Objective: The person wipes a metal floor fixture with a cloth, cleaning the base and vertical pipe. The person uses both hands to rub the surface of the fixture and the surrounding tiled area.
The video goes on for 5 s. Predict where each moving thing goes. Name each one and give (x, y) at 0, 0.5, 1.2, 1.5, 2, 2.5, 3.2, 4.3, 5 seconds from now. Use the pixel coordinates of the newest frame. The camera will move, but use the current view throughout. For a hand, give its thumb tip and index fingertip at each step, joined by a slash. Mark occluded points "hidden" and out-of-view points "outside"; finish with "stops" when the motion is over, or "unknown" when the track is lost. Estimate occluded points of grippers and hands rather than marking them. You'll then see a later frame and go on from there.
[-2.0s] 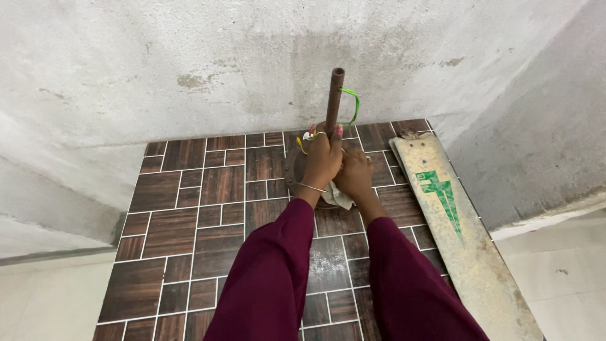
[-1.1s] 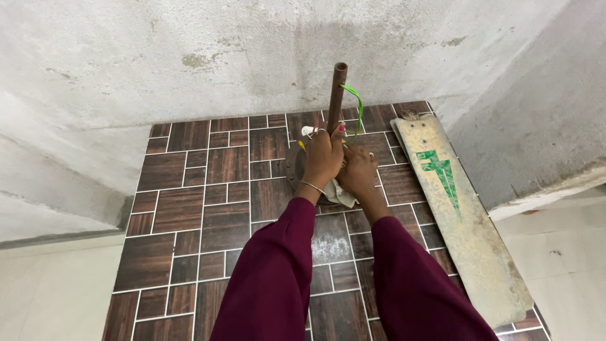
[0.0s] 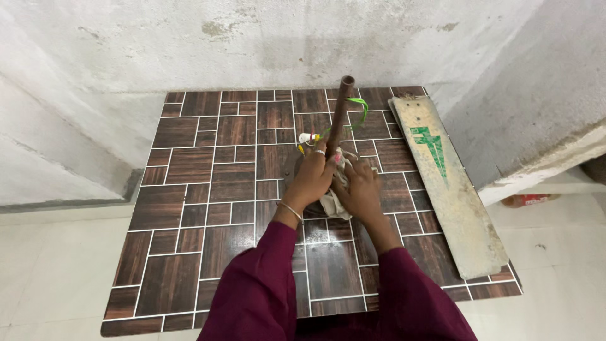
beige cleaning cloth: (338, 189) (342, 187) (341, 178) (344, 191) (338, 185) (344, 184) (342, 187) (346, 175) (347, 161)
brown fan motor with metal pipe and wires: (329, 163) (328, 163) (328, 163) (328, 163) (329, 160) (332, 159) (326, 161) (325, 151) (321, 145)
left hand: (337, 158)/(331, 142) (322, 194)/(303, 166) (323, 190)/(297, 165) (300, 189)/(292, 165) (284, 195)/(287, 173) (292, 176)/(288, 166) (326, 199)/(305, 177) (327, 187)/(300, 157) (311, 183)/(297, 133)
right hand: (332, 180)/(341, 161) (349, 193)/(337, 175) (342, 171)/(336, 154) (340, 198)/(337, 178) (312, 204)/(305, 185) (294, 184)/(294, 165) (329, 197)/(321, 182) (345, 149)/(342, 142) (340, 133)/(336, 127)

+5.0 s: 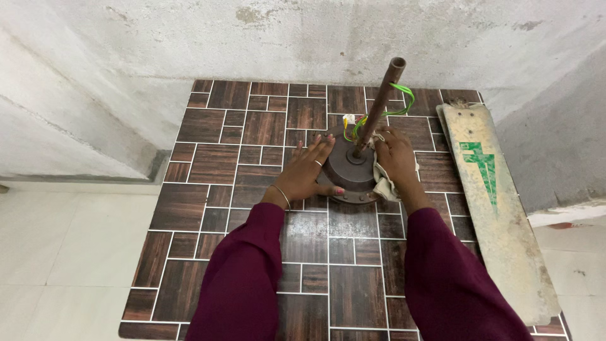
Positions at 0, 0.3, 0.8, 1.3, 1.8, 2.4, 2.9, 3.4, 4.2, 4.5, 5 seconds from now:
beige cleaning cloth: (384, 173) (383, 170) (381, 210) (383, 214) (384, 209) (362, 181) (382, 170) (389, 180) (391, 185) (402, 158) (410, 138)
left hand: (342, 196)/(331, 137) (344, 181)/(325, 136) (346, 176)/(322, 148) (343, 178)/(321, 151) (343, 180)/(321, 152) (335, 186)/(322, 151) (343, 180)/(321, 151) stops
right hand: (380, 142)/(376, 134) (383, 163)/(388, 151) (384, 205)/(375, 187) (372, 210)/(362, 190) (400, 182)/(395, 167) (354, 191)/(364, 171) (386, 177)/(393, 163) (401, 191)/(391, 173) (394, 194)/(384, 182) (401, 159)/(392, 149) (380, 136)/(374, 131)

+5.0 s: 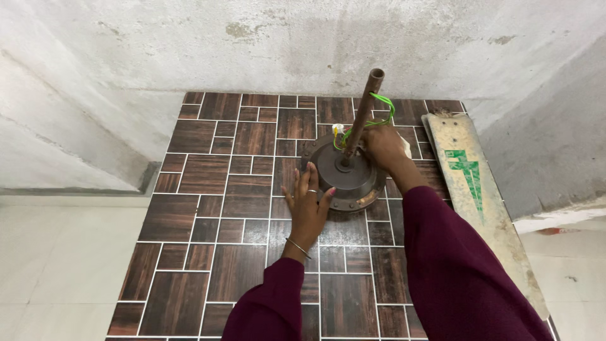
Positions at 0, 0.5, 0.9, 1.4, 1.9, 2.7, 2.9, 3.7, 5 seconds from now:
beige cleaning cloth: (396, 146) (381, 157) (395, 198) (340, 202) (332, 184) (340, 191) (331, 186) (353, 187) (341, 186)
left hand: (333, 190)/(310, 163) (333, 190)/(311, 162) (332, 190)/(311, 163) (327, 188)/(310, 162) (346, 226)/(336, 205) (308, 193)/(297, 183) (304, 197)/(298, 183) (327, 208)/(322, 184) (330, 216)/(326, 192)
right hand: (367, 145)/(362, 140) (382, 162)/(372, 150) (379, 206)/(375, 187) (351, 211)/(340, 190) (327, 194)/(318, 175) (334, 209)/(324, 195) (312, 194)/(309, 180) (367, 205)/(361, 184) (343, 202)/(332, 177)

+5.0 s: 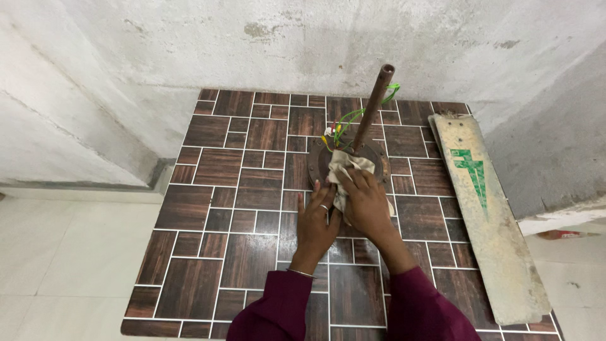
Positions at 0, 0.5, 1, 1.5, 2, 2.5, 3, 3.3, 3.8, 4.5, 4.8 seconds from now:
beige cleaning cloth: (348, 180) (368, 164) (356, 148) (348, 140) (364, 177) (362, 190) (322, 152) (333, 167) (353, 197) (370, 130) (377, 143)
left hand: (337, 209)/(333, 187) (340, 206)/(335, 184) (342, 203)/(335, 182) (340, 202)/(335, 180) (341, 207)/(333, 181) (320, 207)/(305, 179) (320, 205)/(306, 178) (318, 204)/(303, 176) (335, 210)/(325, 180) (358, 212)/(344, 182) (356, 212)/(342, 182)
right hand: (350, 196)/(340, 171) (375, 157)/(363, 144) (348, 136)/(341, 134) (350, 145)/(347, 130) (371, 190)/(366, 169) (316, 187)/(310, 171) (315, 139)/(314, 125) (309, 165)/(304, 154) (361, 215)/(350, 196) (371, 134)/(371, 130) (369, 143)/(366, 140)

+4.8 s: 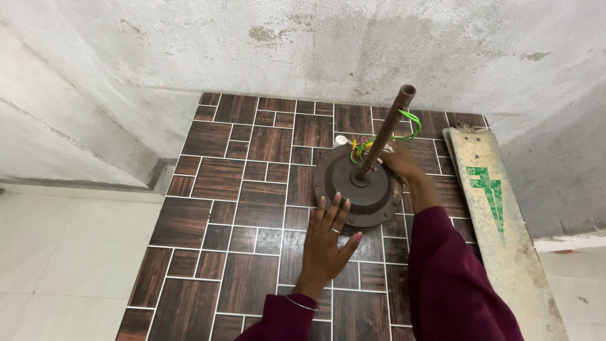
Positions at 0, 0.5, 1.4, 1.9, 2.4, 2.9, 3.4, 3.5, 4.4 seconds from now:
beige cleaning cloth: (386, 153) (401, 204) (391, 159) (389, 154) (404, 178) (407, 177) (403, 170) (403, 175) (394, 183)
right hand: (378, 154)/(374, 150) (406, 188)/(397, 196) (386, 159)/(389, 155) (377, 152)/(373, 153) (399, 173)/(402, 177) (400, 168)/(393, 172) (390, 154)/(383, 159) (395, 160)/(387, 165) (384, 177)/(382, 164)

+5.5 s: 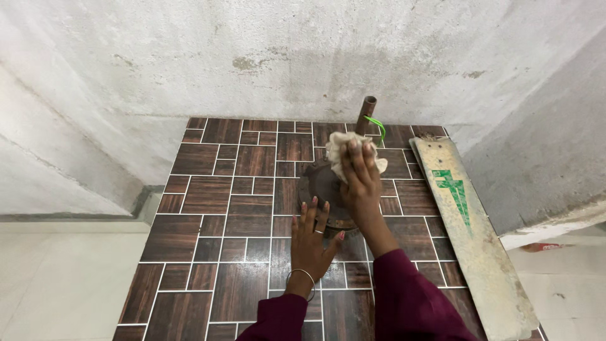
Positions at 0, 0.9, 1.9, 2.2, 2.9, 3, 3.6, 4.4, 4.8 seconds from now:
beige cleaning cloth: (350, 155) (369, 142) (374, 131) (363, 182) (367, 113) (372, 113) (381, 112) (370, 104) (367, 167)
left hand: (343, 233)/(327, 202) (343, 233)/(325, 203) (343, 234)/(327, 203) (343, 234)/(327, 203) (344, 235)/(328, 203) (344, 235)/(327, 203) (345, 235)/(328, 204) (347, 184)/(329, 146) (384, 131)/(365, 93)
right hand: (343, 167)/(343, 147) (372, 136)/(379, 122) (368, 130)/(380, 124) (363, 187)/(368, 178) (373, 114)/(375, 101) (375, 116)/(378, 98) (386, 91)/(379, 97) (381, 94)/(373, 90) (364, 158)/(359, 147)

